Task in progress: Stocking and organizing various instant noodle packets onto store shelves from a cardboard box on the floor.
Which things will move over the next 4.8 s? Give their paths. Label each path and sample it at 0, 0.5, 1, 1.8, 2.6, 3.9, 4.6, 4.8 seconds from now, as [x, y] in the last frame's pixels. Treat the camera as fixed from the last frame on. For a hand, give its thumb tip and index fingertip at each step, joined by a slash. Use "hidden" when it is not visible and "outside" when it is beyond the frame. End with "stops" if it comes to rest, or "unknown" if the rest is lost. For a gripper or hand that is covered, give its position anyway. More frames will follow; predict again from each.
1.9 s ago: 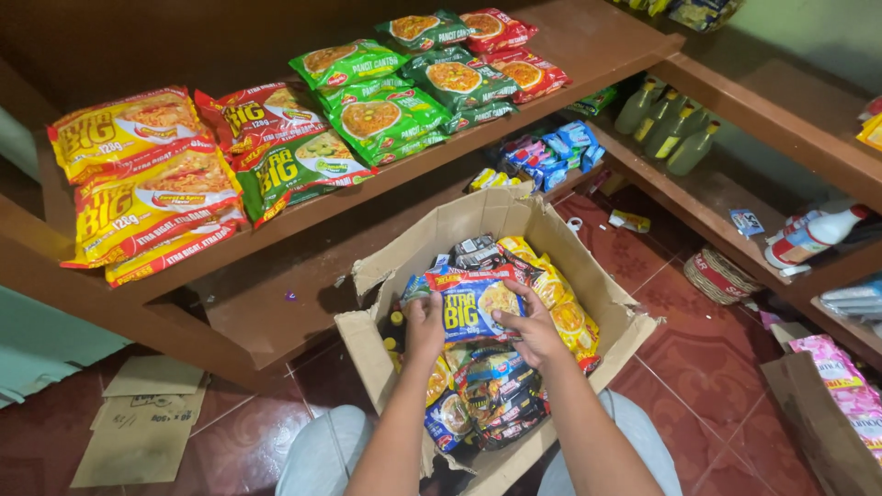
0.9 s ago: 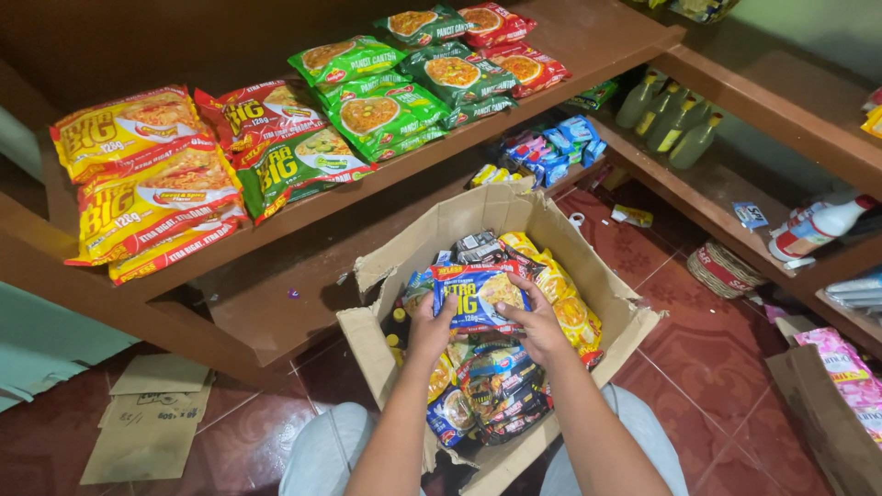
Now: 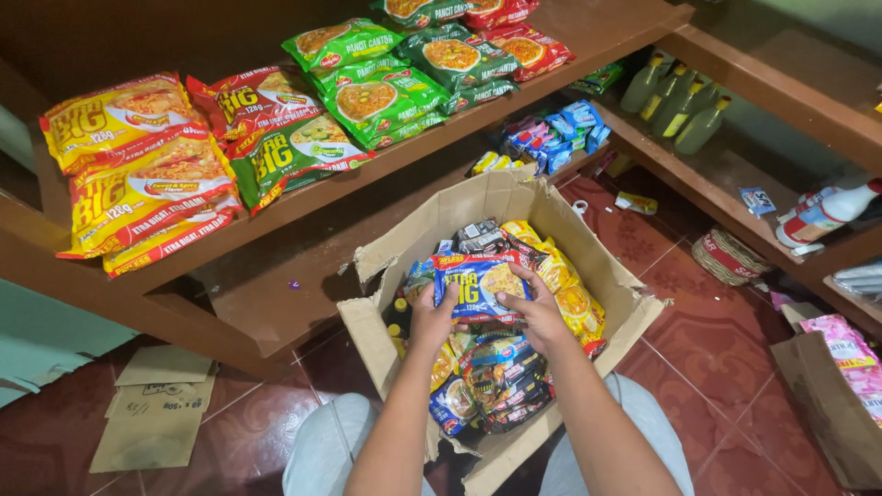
blue Xtra Big noodle packet: [481, 287] [477, 286] [477, 286] [478, 291] [492, 302] [470, 304] [491, 297] [494, 294]
left hand: [455, 284]/[457, 285] [452, 284]/[452, 285] [445, 282]/[449, 281] [432, 288]/[440, 287] [452, 305]/[459, 304] [430, 330]/[438, 322] [447, 306]/[452, 305] [451, 298]/[460, 295]
right hand: [498, 295]/[509, 265] [494, 296]/[504, 266] [495, 295]/[506, 266] [499, 305]/[506, 271] [515, 307]/[520, 269] [507, 282]/[497, 284] [514, 289]/[519, 274] [513, 295]/[532, 265]

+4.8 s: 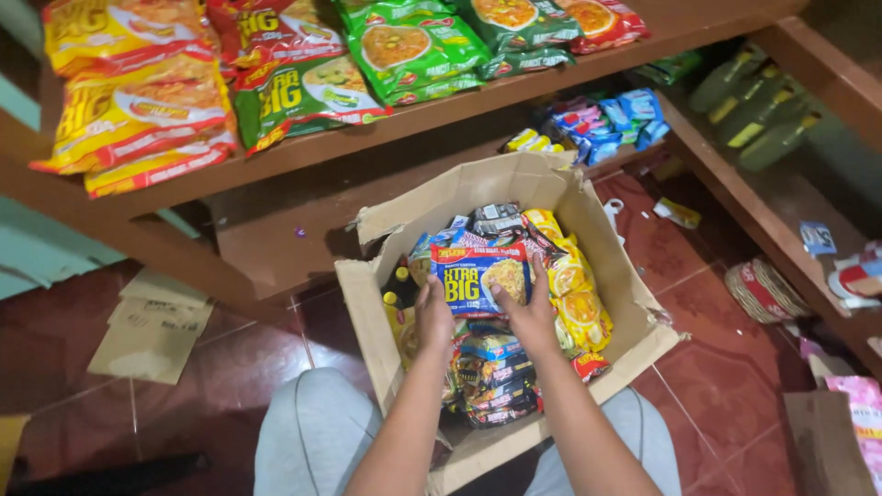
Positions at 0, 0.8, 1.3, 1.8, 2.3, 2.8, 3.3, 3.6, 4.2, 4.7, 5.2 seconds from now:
blue Xtra Big noodle packet: [480, 280] [501, 277] [469, 273] [446, 274] [424, 253] outside [248, 22] [246, 26] [268, 25] stops
left hand: [431, 275]/[445, 273] [469, 270]/[457, 261] [424, 266]/[425, 271] [428, 270]/[423, 265] [404, 260]/[391, 243] [245, 80]/outside [203, 68]/[195, 24] [183, 66]/[192, 36] [397, 131]/[406, 104] [457, 283]/[453, 269] [445, 299]/[420, 276]
right hand: [498, 286]/[529, 256] [508, 287]/[528, 258] [483, 280]/[500, 251] [469, 278]/[479, 253] [450, 275]/[469, 219] [281, 73]/outside [283, 57]/[276, 13] [288, 62]/[279, 14] [397, 112]/[384, 50] [488, 256]/[488, 252] [487, 289]/[490, 275]

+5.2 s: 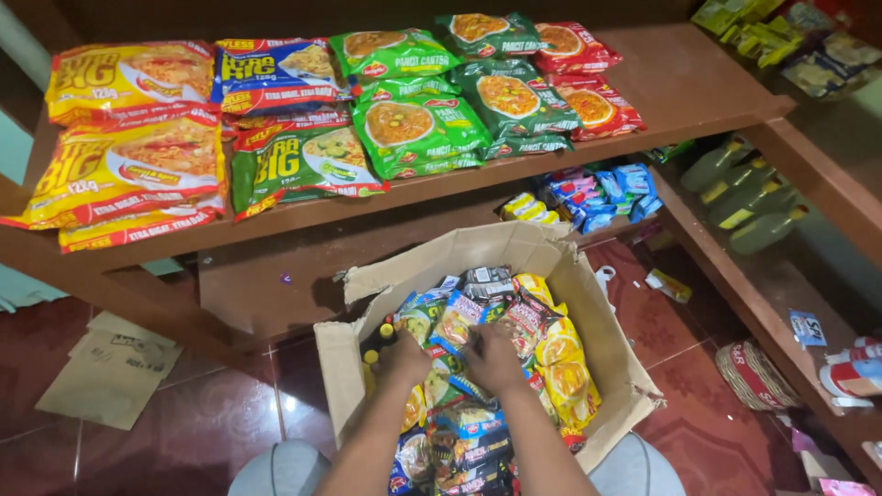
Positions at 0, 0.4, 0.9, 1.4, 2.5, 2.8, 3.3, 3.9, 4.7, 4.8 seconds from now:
green Xtra Big noodle packet: [415, 324] [418, 317] [428, 336] [472, 323] [463, 331] [462, 330] [466, 330] [427, 266] [293, 150] [294, 141]
left hand: [423, 352]/[400, 326] [429, 339]/[409, 326] [406, 310]/[413, 301] [443, 319]/[421, 299] [429, 305]/[426, 306] [425, 304]/[424, 306] [426, 299]/[426, 312] [348, 234]/[361, 256] [211, 86]/[177, 86] [221, 97]/[193, 90]
right hand: [468, 346]/[471, 330] [460, 357]/[472, 327] [472, 334]/[477, 306] [482, 314]/[472, 307] [497, 313]/[477, 318] [500, 317]/[477, 321] [514, 315]/[490, 314] [516, 263]/[485, 262] [334, 118]/[368, 122] [330, 117]/[366, 122]

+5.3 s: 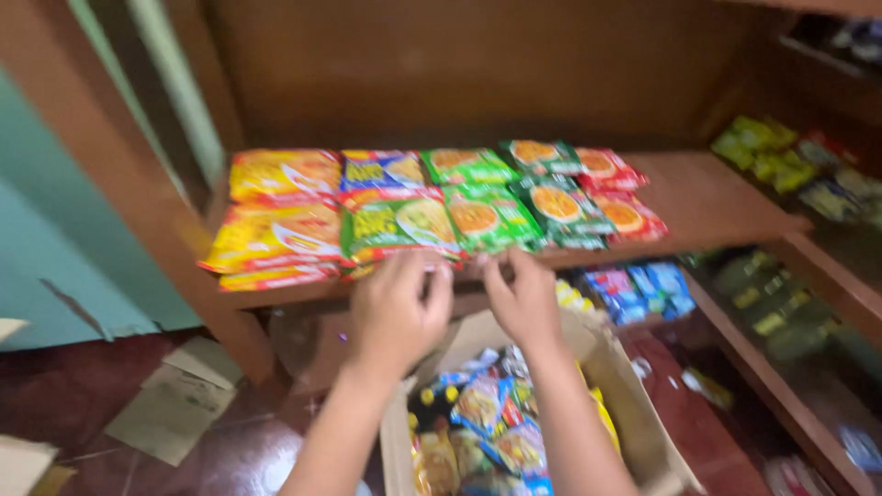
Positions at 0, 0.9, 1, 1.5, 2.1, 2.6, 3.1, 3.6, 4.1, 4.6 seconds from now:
green Xtra Big noodle packet: hidden hidden hidden hidden [487, 422] [502, 399] [505, 402] [502, 386] [498, 382] [478, 386]
left hand: [443, 272]/[432, 259] [471, 455]/[463, 437] [474, 457]/[464, 437] [482, 448]/[467, 410] [493, 410]/[476, 382] [481, 390]/[483, 392] [486, 395]/[476, 379] [465, 381]/[471, 383] [452, 375]/[454, 370] [457, 368]/[460, 366]
right hand: [484, 258]/[496, 270] [504, 419]/[509, 422] [503, 422]/[509, 423] [497, 429]/[505, 419] [501, 434]/[509, 409] [513, 402]/[518, 389] [526, 392]/[525, 383] [544, 385]/[530, 378] [549, 385]/[526, 380] [546, 389]/[519, 398]

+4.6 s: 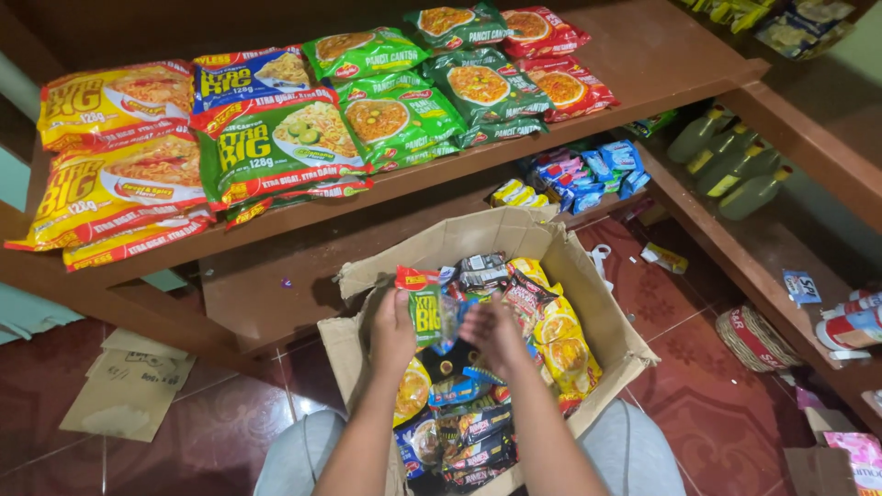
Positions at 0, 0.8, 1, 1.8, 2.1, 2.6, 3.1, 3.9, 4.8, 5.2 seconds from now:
green Xtra Big noodle packet: [429, 307] [448, 309] [450, 304] [460, 303] [419, 286] [276, 86] [238, 20] [252, 60] [243, 71] [243, 71]
left hand: [401, 294]/[406, 291] [399, 297]/[408, 299] [406, 295]/[413, 296] [432, 309]/[433, 308] [380, 304]/[383, 297] [199, 144]/[98, 89] [196, 78]/[145, 22] [212, 84]/[181, 37] [468, 350]/[470, 347] [465, 335]/[465, 336]
right hand: [502, 294]/[477, 308] [491, 293]/[476, 292] [492, 291]/[478, 290] [501, 298]/[487, 299] [473, 305]/[478, 269] [302, 176]/[287, 70] [265, 55]/outside [284, 76]/[283, 19] [495, 322]/[501, 314] [502, 333]/[519, 326]

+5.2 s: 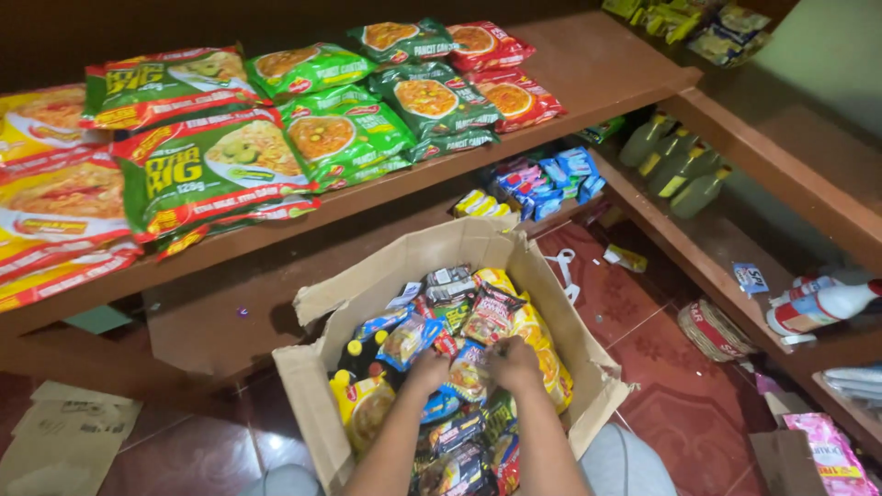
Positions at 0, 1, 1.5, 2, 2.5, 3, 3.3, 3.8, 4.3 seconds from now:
small light blue ramen packet: [469, 372] [475, 383] [466, 370] [472, 373] [481, 347] [492, 331] [497, 322] [502, 312] [455, 324]
small light blue ramen packet: [440, 405] [440, 405] [448, 415] [448, 413] [464, 408] [445, 377] [430, 352] [421, 334] [439, 337]
left hand: [446, 354]/[445, 356] [463, 362]/[455, 372] [448, 429]/[435, 393] [445, 427]/[436, 386] [467, 419]/[450, 383] [453, 377]/[427, 343] [439, 345]/[424, 331] [418, 338]/[394, 322] [429, 319]/[438, 319]
right hand: [484, 353]/[501, 344] [473, 356]/[495, 347] [471, 333]/[480, 326] [466, 362]/[485, 340] [474, 328]/[496, 309] [499, 319]/[535, 304] [500, 307]/[532, 305] [525, 298]/[513, 299] [465, 320]/[457, 309]

